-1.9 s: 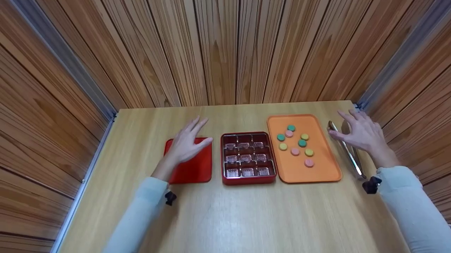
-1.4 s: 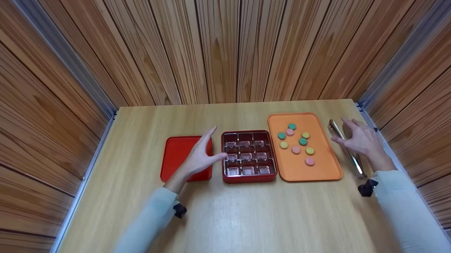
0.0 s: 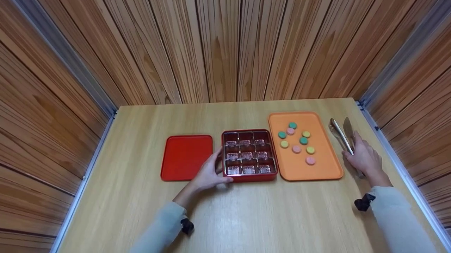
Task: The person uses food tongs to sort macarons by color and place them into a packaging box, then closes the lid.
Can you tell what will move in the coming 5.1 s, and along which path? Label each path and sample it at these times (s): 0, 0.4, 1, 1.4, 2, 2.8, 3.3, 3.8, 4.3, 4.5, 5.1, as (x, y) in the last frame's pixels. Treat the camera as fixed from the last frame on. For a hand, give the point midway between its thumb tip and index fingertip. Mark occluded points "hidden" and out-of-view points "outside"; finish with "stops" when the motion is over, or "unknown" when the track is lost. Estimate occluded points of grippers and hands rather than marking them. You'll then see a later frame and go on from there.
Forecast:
metal food tongs: (350, 146) (350, 146) (352, 139) (353, 135) (351, 131) (329, 125) (318, 124) (316, 128) (315, 128) (315, 128) (315, 122)
right hand: (352, 142) (353, 143) (357, 143) (357, 139) (354, 135) (333, 128) (323, 127) (320, 130) (319, 131) (320, 131) (319, 125)

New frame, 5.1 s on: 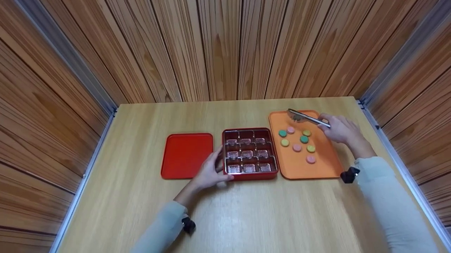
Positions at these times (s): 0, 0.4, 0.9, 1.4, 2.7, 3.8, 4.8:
metal food tongs: (316, 121) (310, 118) (293, 118) (277, 122) (254, 134) (253, 133) (287, 126)
right hand: (320, 124) (315, 122) (298, 121) (285, 126) (262, 135) (260, 134) (293, 130)

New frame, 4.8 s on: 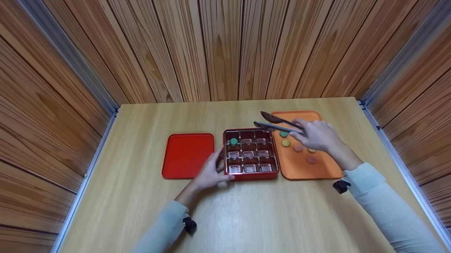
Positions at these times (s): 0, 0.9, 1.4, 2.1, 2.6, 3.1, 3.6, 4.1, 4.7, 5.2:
metal food tongs: (288, 126) (304, 131) (305, 133) (306, 134) (308, 129) (305, 125) (293, 126) (282, 129) (269, 133) (268, 133)
green macaron: (283, 134) (283, 134) (283, 134) (285, 132) hidden hidden hidden hidden hidden (246, 141)
right hand: (294, 130) (311, 136) (311, 138) (313, 140) (314, 134) (311, 130) (300, 131) (290, 133) (278, 136) (276, 136)

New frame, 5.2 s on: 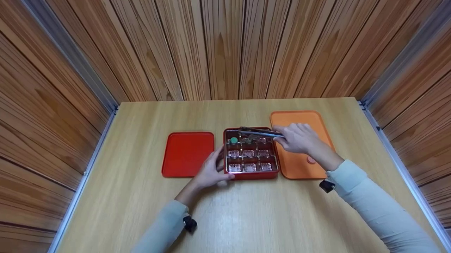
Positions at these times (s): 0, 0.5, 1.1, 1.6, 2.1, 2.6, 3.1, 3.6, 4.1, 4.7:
metal food tongs: (268, 133) (270, 133) (289, 130) (305, 131) (315, 133) (322, 138) (327, 140) (326, 141) (326, 139) (323, 133)
right hand: (277, 135) (280, 136) (297, 135) (313, 136) (322, 139) (329, 143) (333, 146) (332, 146) (331, 145) (328, 139)

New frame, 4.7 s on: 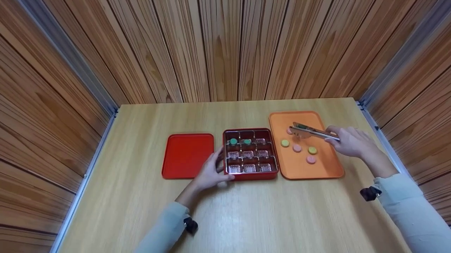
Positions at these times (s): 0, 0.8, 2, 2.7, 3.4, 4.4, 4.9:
metal food tongs: (321, 133) (305, 126) (284, 132) (283, 133) (290, 127) (308, 126) (308, 128)
right hand: (327, 139) (312, 131) (292, 137) (291, 137) (298, 131) (314, 130) (314, 133)

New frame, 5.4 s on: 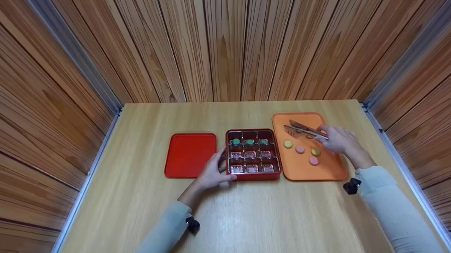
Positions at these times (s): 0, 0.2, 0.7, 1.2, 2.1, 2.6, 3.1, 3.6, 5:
metal food tongs: (312, 131) (312, 132) (313, 133) (315, 132) (312, 130) (304, 129) (292, 132) (281, 137) (260, 146)
right hand: (319, 136) (319, 137) (319, 138) (321, 136) (317, 135) (311, 135) (301, 137) (289, 141) (269, 148)

